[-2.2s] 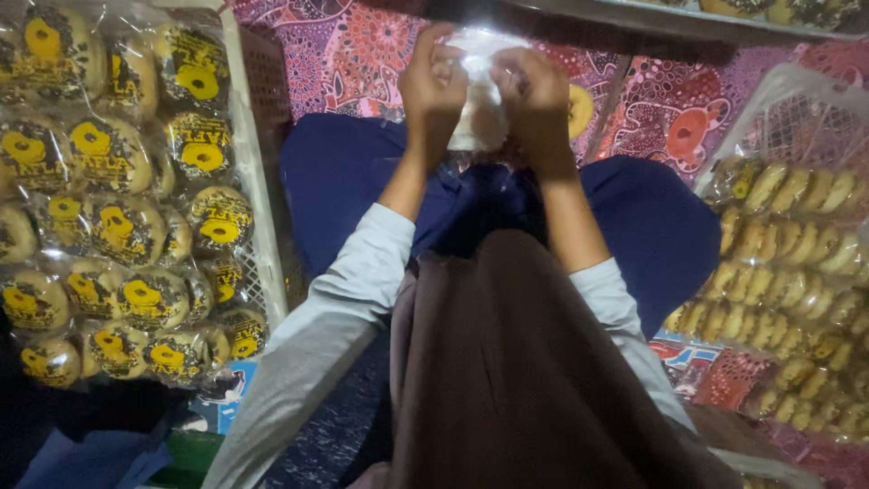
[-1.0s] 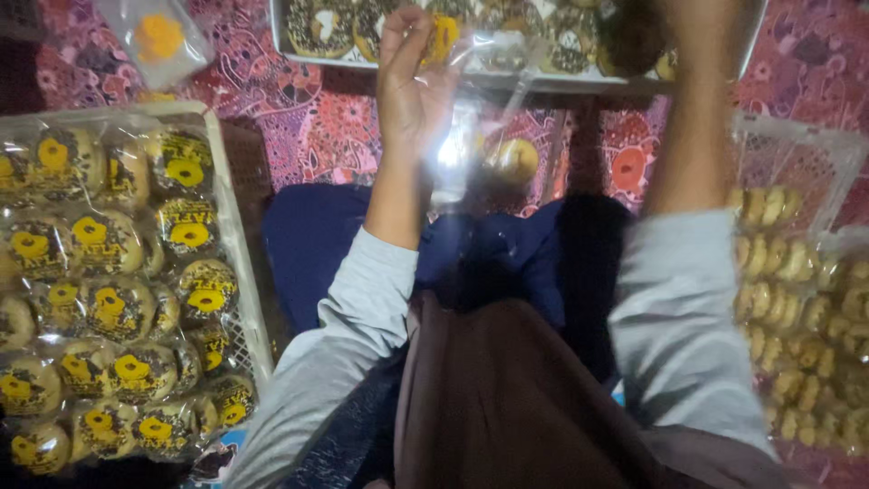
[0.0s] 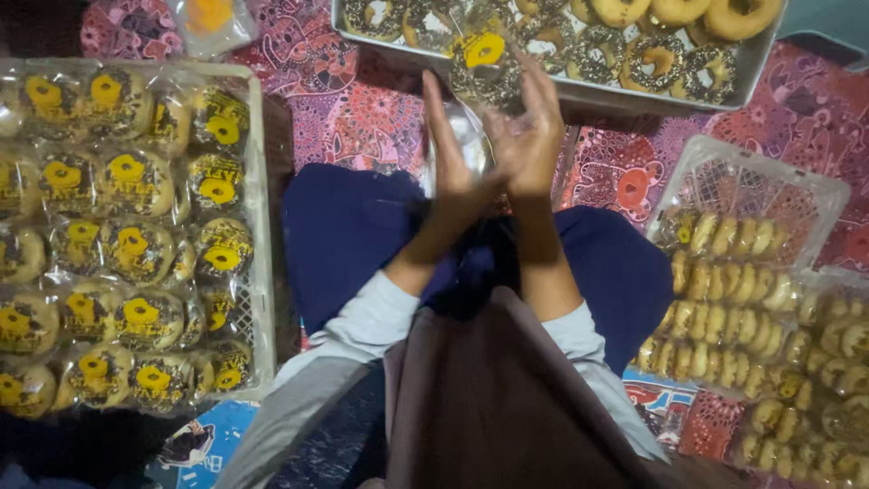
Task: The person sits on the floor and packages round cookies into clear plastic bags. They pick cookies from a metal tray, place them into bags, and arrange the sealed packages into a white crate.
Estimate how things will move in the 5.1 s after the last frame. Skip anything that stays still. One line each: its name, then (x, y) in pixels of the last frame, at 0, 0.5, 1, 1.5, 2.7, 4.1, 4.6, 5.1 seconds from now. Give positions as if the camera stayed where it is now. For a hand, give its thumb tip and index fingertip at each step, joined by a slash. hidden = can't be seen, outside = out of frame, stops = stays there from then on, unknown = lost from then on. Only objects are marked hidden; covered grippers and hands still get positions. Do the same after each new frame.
clear plastic bag with yellow logo: (483, 57) (359, 231) (347, 249) (356, 238) (370, 255) (364, 223) (544, 175) (535, 176)
ring cookie with sprinkles: (485, 71) (361, 238) (349, 254) (356, 244) (372, 262) (364, 223) (544, 175) (535, 176)
stack of bagged ring cookies: (538, 170) (538, 170) (538, 170) (538, 170) (538, 170) (538, 170) (528, 175) (545, 187)
left hand: (510, 155)/(454, 84) (337, 220)/(344, 212) (340, 229)/(348, 218) (329, 229)/(334, 215) (335, 248)/(344, 242) (342, 234)/(342, 242) (520, 172)/(531, 148) (509, 173)/(508, 172)
right hand: (483, 103)/(509, 54) (379, 224)/(376, 218) (338, 233)/(320, 214) (376, 229)/(377, 214) (374, 221)/(361, 223) (400, 214)/(399, 216) (554, 172)/(554, 176) (554, 190)/(555, 174)

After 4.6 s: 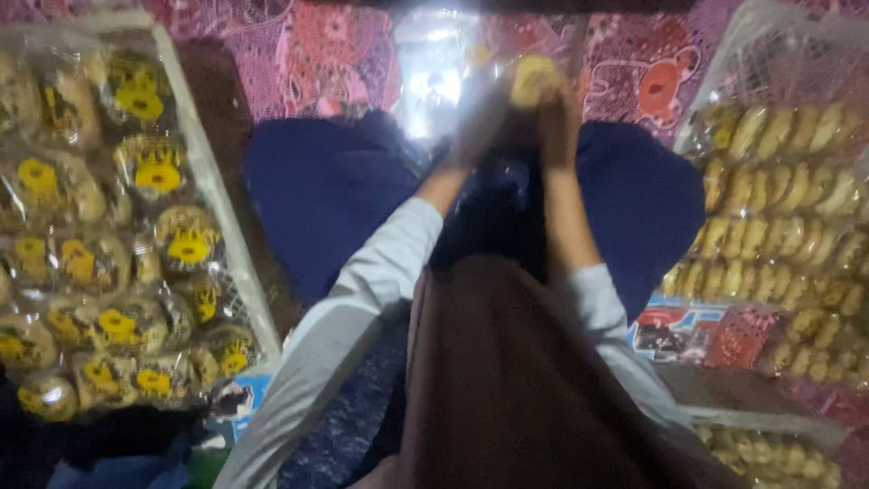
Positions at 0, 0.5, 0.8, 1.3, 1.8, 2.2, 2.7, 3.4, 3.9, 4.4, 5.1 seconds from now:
clear plastic bag with yellow logo: (535, 82) (525, 84) (868, 92) hidden hidden hidden hidden hidden hidden hidden hidden
ring cookie with sprinkles: (535, 82) (525, 84) (868, 92) hidden hidden hidden hidden hidden hidden hidden hidden
stack of bagged ring cookies: (516, 84) (548, 95) outside hidden hidden hidden hidden hidden hidden hidden hidden
clear plastic bag with yellow logo: hidden hidden hidden hidden (568, 67) (558, 40) outside outside outside (310, 262) (296, 244)
ring cookie with sprinkles: hidden hidden hidden hidden hidden hidden hidden (637, 8) (495, 11) (311, 272) (298, 247)
left hand: (505, 82)/(516, 49) (493, 84)/(494, 82) (504, 79)/(494, 70) outside (537, 58)/(534, 56) (512, 51)/(512, 41) outside outside (504, 139)/(449, 31) (289, 227)/(300, 212) (287, 256)/(271, 227)
right hand: (546, 77)/(547, 81) (546, 101)/(546, 80) (827, 110)/(847, 109) (819, 113)/(825, 112) (587, 84)/(599, 53) (586, 68)/(577, 56) outside (623, 20)/outside (482, 71)/outside (321, 252)/(331, 242) (325, 241)/(312, 198)

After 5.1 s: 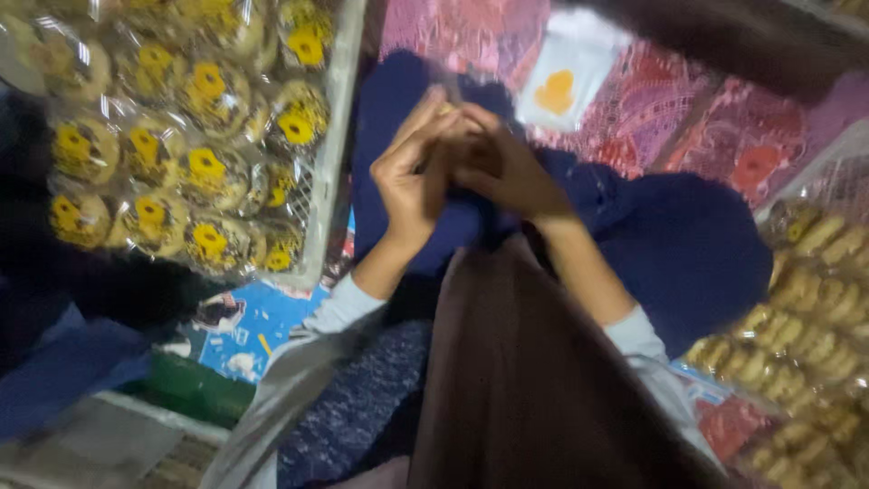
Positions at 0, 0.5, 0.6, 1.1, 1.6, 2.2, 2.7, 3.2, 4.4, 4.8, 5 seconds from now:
clear plastic bag with yellow logo: (449, 111) (450, 165) (452, 167) (463, 109) hidden hidden (619, 121) stops
ring cookie with sprinkles: (449, 115) (452, 176) (454, 178) (463, 109) hidden hidden (619, 121) stops
clear plastic bag with yellow logo: hidden hidden hidden hidden (579, 67) (590, 72) outside outside (430, 168) (445, 165) (453, 147)
ring cookie with sprinkles: hidden hidden hidden hidden hidden hidden hidden outside (424, 187) (441, 175) (449, 158)
left hand: (428, 126)/(420, 96) (416, 136)/(421, 134) (416, 135)/(424, 135) (446, 132)/(444, 139) (573, 64)/(574, 39) (589, 30)/(611, 19) outside outside (412, 137)/(420, 136) (444, 150)/(452, 140) (430, 151)/(434, 136)
right hand: (456, 133)/(456, 93) (459, 124)/(455, 125) (465, 120)/(460, 120) (505, 120)/(508, 121) (642, 66)/(671, 50) (652, 39)/(660, 23) unknown

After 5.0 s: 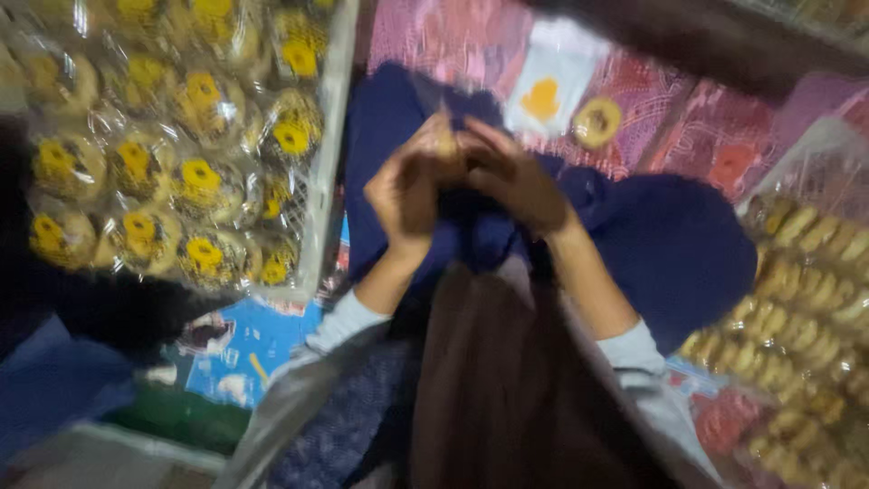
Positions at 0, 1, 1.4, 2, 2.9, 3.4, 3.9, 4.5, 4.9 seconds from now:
clear plastic bag with yellow logo: (447, 139) (422, 156) (424, 108) (519, 131) (588, 116) (624, 108) stops
ring cookie with sprinkles: (447, 147) (425, 170) (426, 108) (521, 130) (590, 115) (624, 108) stops
clear plastic bag with yellow logo: hidden hidden hidden hidden (596, 42) outside outside outside (462, 118)
ring cookie with sprinkles: hidden hidden hidden hidden hidden hidden hidden outside (459, 124)
left hand: (425, 142)/(429, 127) (404, 130)/(392, 125) (370, 124)/(375, 135) (489, 141)/(487, 134) (575, 27)/outside (567, 7)/outside outside (578, 31)/outside (453, 129)/(464, 115)
right hand: (467, 159)/(463, 110) (450, 122)/(434, 119) (461, 89)/(463, 103) (523, 123)/(538, 96) (606, 53)/(614, 34) (599, 43)/(601, 33) unknown

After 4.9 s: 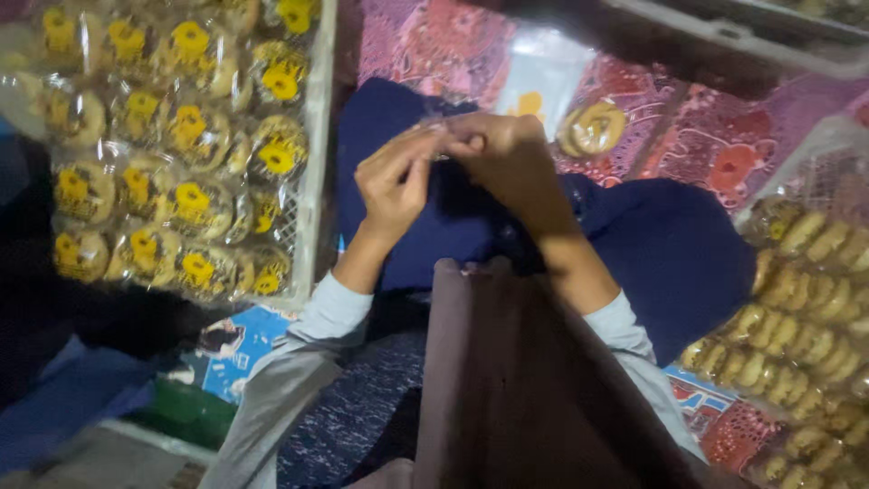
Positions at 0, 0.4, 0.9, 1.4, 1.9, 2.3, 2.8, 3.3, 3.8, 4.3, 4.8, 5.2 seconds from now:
clear plastic bag with yellow logo: (437, 133) (369, 182) (387, 147) (385, 145) (386, 188) (401, 198) (387, 250) (432, 230) (389, 224) (373, 225) (372, 230) (395, 198)
ring cookie with sprinkles: (434, 139) (370, 190) (388, 152) (385, 151) (385, 198) (400, 208) (386, 260) (434, 235) (389, 231) (374, 235) (373, 234) (395, 198)
left hand: (428, 144)/(438, 130) (400, 140)/(409, 135) (398, 145)/(388, 125) (384, 141)/(395, 137) (409, 162)/(396, 129) (424, 173)/(420, 160) (434, 191)/(452, 175) (461, 244)/(444, 209) (435, 222)/(427, 180) (385, 175)/(395, 162) (386, 181)/(402, 168) (370, 192)/(359, 162)
right hand: (462, 144)/(459, 138) (411, 153)/(408, 139) (445, 170)/(437, 129) (441, 116)/(434, 123) (465, 128)/(444, 136) (455, 149)/(448, 146) (413, 200)/(409, 185) (450, 135)/(443, 135) (440, 234)/(438, 183) (428, 174)/(428, 159) (434, 143)/(425, 124) (421, 210)/(417, 174)

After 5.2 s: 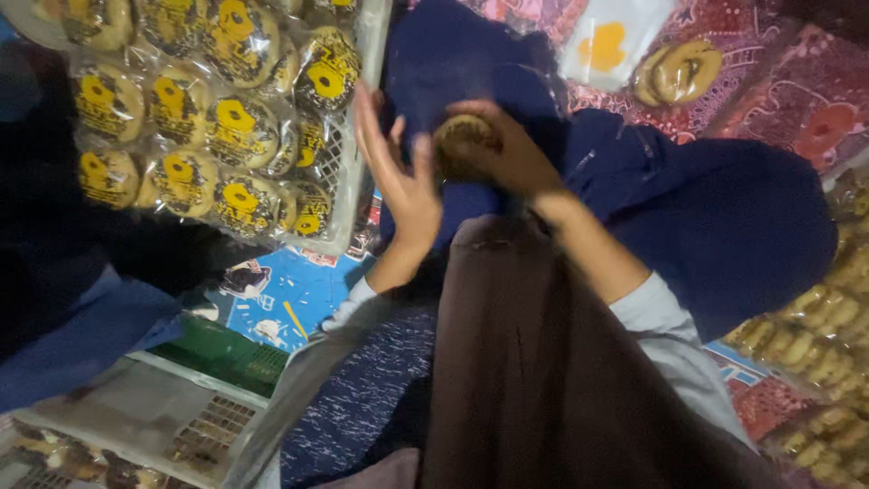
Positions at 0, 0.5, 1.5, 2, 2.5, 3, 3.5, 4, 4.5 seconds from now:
clear plastic bag with yellow logo: (653, 79) (653, 79) (710, 56) (707, 67) outside outside outside outside outside
ring cookie with sprinkles: (653, 79) (653, 79) (710, 56) (707, 67) outside outside outside outside outside
clear plastic bag with yellow logo: (686, 72) (686, 72) (736, 58) (713, 59) outside outside outside stops
ring cookie with sprinkles: (686, 72) (686, 72) (736, 58) (713, 59) outside outside outside stops
clear plastic bag with yellow logo: (464, 143) (478, 85) (772, 58) (732, 47) outside outside outside stops
ring cookie with sprinkles: (464, 143) (478, 85) (772, 58) (732, 47) outside outside outside stops
clear plastic bag with yellow logo: hidden hidden hidden hidden (676, 2) (631, 14) (686, 21) outside outside
left hand: (411, 139)/(398, 103) (431, 125)/(429, 133) (679, 69)/(695, 44) (661, 60)/(657, 47) (672, 52)/(676, 39) outside (684, 9)/outside (748, 28)/outside outside
right hand: (460, 164)/(458, 122) (512, 94)/(507, 104) (713, 73)/(721, 64) (646, 74)/(668, 56) outside outside (700, 22)/(702, 1) (746, 31)/outside outside

